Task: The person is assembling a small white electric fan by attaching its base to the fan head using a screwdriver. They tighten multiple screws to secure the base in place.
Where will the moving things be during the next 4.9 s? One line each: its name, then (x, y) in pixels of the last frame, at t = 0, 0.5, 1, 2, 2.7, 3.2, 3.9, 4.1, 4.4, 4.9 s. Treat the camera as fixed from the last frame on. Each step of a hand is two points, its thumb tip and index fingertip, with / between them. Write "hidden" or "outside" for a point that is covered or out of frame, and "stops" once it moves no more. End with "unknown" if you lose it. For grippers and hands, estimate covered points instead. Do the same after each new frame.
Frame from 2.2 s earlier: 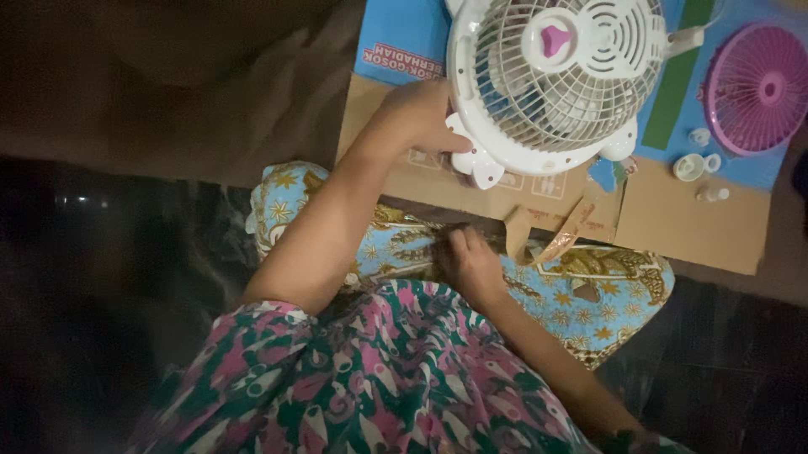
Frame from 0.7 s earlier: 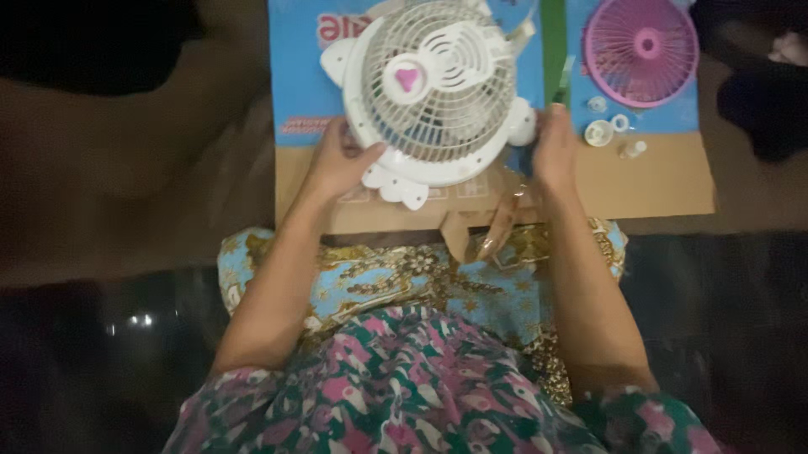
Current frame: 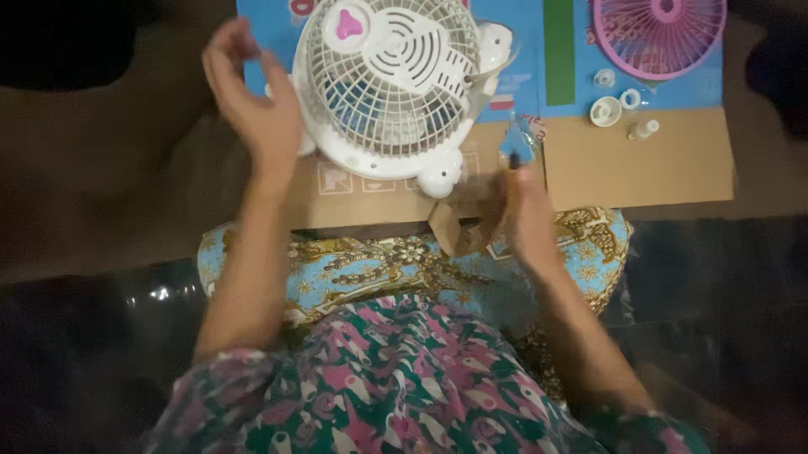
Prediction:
white electric fan: (391, 78) (398, 89) (396, 95) (411, 95) (410, 91) stops
yellow-handled screwdriver: (515, 177) (506, 194) (494, 187) (482, 182) (481, 175) (457, 191) (467, 183) (469, 181) (476, 177) (474, 174)
left hand: (267, 57)/(245, 26) (449, 198)/(447, 157) (447, 206)/(448, 163) (449, 208)/(451, 166) (445, 205)/(447, 162) (453, 204)/(463, 183) (456, 197)/(464, 177) (456, 195)/(450, 174) (454, 201)/(440, 167) (454, 200)/(442, 168)
right hand: (523, 168)/(497, 196) (503, 203)/(508, 187) (493, 196)/(503, 187) (470, 185)/(505, 187) (469, 158)/(522, 179) (455, 203)/(462, 186) (466, 140)/(462, 185) (469, 169)/(489, 181) (478, 177)/(502, 172) (474, 173)/(494, 166)

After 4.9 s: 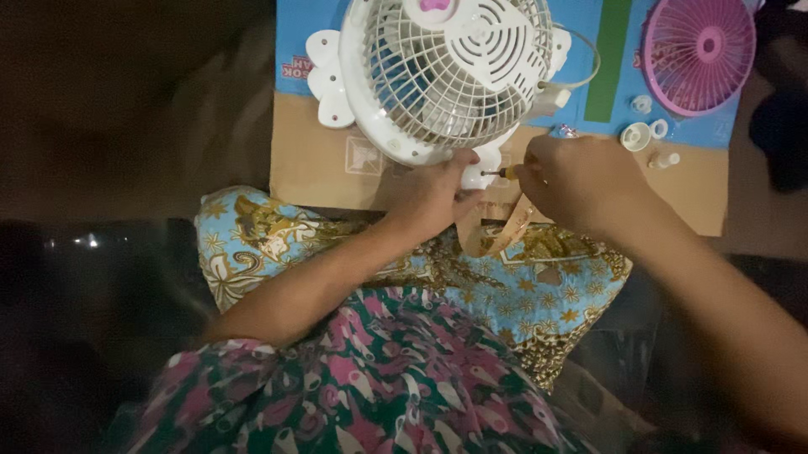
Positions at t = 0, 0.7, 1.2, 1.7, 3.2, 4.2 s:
yellow-handled screwdriver: (515, 173) (492, 180) (500, 173) (517, 181) (502, 176) hidden
left hand: (481, 195)/(474, 159) (477, 196)/(470, 160) (474, 198)/(470, 163) (483, 186)/(494, 173) (507, 188)/(511, 165) (487, 181)/(497, 169)
right hand: (518, 171)/(537, 168) (517, 203)/(514, 190) (507, 175)/(552, 180) (514, 158)/(545, 185) (507, 172)/(535, 172) (497, 126)/(490, 160)

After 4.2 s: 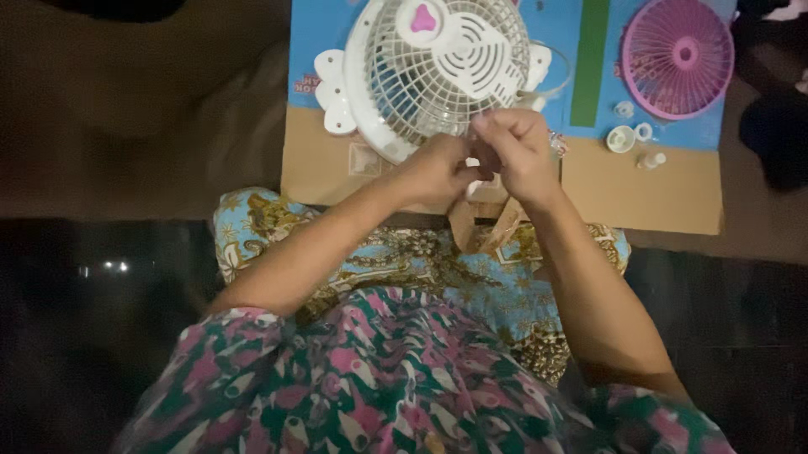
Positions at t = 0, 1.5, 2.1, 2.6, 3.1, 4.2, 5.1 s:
yellow-handled screwdriver: hidden hidden hidden hidden hidden (531, 161) (520, 182)
left hand: (482, 178)/(492, 166) (493, 174)/(502, 147) (504, 176)/(503, 145) (494, 173)/(496, 156) (482, 169)/(489, 154) (476, 203)/(473, 171) (437, 189)/(436, 172)
right hand: (484, 120)/(481, 153) (511, 117)/(504, 138) (540, 118)/(506, 143) (519, 112)/(507, 132) (493, 109)/(488, 130) (614, 128)/(585, 152) (468, 182)/(473, 174)

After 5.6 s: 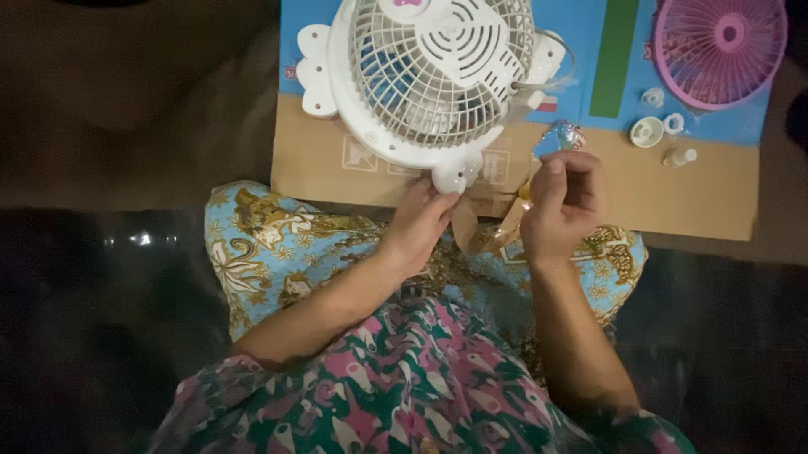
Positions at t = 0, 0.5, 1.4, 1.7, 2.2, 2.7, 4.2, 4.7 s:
yellow-handled screwdriver: (526, 194) (557, 198) (590, 96) (578, 110) (519, 196) (479, 188) (457, 166) (444, 170)
left hand: (455, 193)/(459, 170) (454, 195)/(457, 175) (460, 187)/(460, 174) (443, 184)/(428, 154) (430, 187)/(421, 158) (432, 191)/(420, 155) (436, 182)/(420, 152) (437, 181)/(423, 151)
right hand: (560, 160)/(553, 163) (568, 183)/(573, 181) (544, 84)/(563, 100) (525, 102)/(542, 106) (516, 207)/(521, 192) (482, 201)/(491, 192) (449, 146)/(480, 137) (460, 197)/(451, 178)

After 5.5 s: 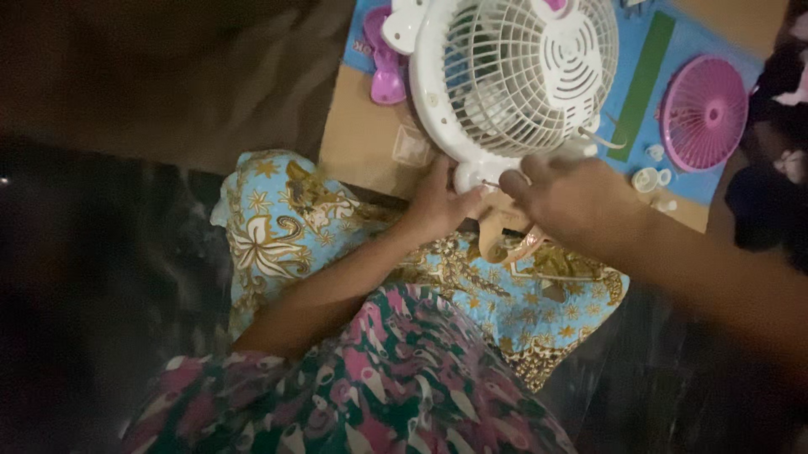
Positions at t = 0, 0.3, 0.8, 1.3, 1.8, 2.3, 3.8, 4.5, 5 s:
white electric fan: (511, 73) (512, 74) (512, 72) (513, 74) (515, 71) (515, 71) (520, 74) (534, 84) (540, 81)
yellow-handled screwdriver: (508, 188) (515, 187) (518, 190) (535, 202) (546, 186) (531, 178) hidden (529, 196) (547, 202)
left hand: (485, 189)/(471, 161) (487, 189)/(472, 158) (484, 190)/(472, 160) (483, 191)/(475, 154) (483, 188)/(473, 152) (480, 188)/(471, 150) (491, 195)/(483, 168) (504, 197)/(515, 188) (514, 203)/(517, 190)
right hand: (524, 210)/(513, 180) (513, 174)/(562, 197) (521, 186)/(552, 189) (513, 203)/(545, 206) (586, 148)/(555, 167) (567, 126)/(537, 140) (566, 125)/(534, 140) (579, 136)/(550, 152) (571, 162)/(554, 198)

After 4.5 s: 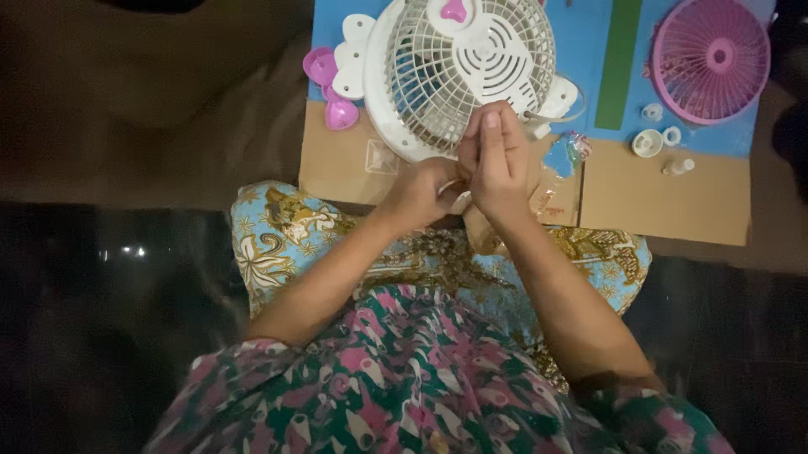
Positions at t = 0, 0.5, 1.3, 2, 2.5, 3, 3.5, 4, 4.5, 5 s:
white electric fan: (460, 76) (464, 71) (464, 72) (460, 68) (464, 66) (471, 61) (471, 63) (459, 57) (463, 64) (467, 65)
yellow-handled screwdriver: (465, 177) (480, 179) hidden hidden hidden hidden (503, 155) hidden hidden hidden
left hand: (462, 184)/(470, 174) (473, 188)/(473, 176) (486, 190)/(488, 166) (494, 195)/(485, 182) (504, 181)/(499, 161) (511, 166)/(515, 154) (503, 179)/(500, 154) (489, 179)/(495, 163) (504, 177)/(498, 164) (508, 173)/(497, 160)
right hand: (492, 111)/(474, 132) (489, 136)/(488, 174) (454, 162)/(469, 194) (440, 184)/(475, 198) (474, 139)/(472, 167) (473, 157)/(480, 168) (476, 130)/(481, 141) (451, 159)/(463, 178) (470, 159)/(480, 179) (475, 151)/(481, 161)

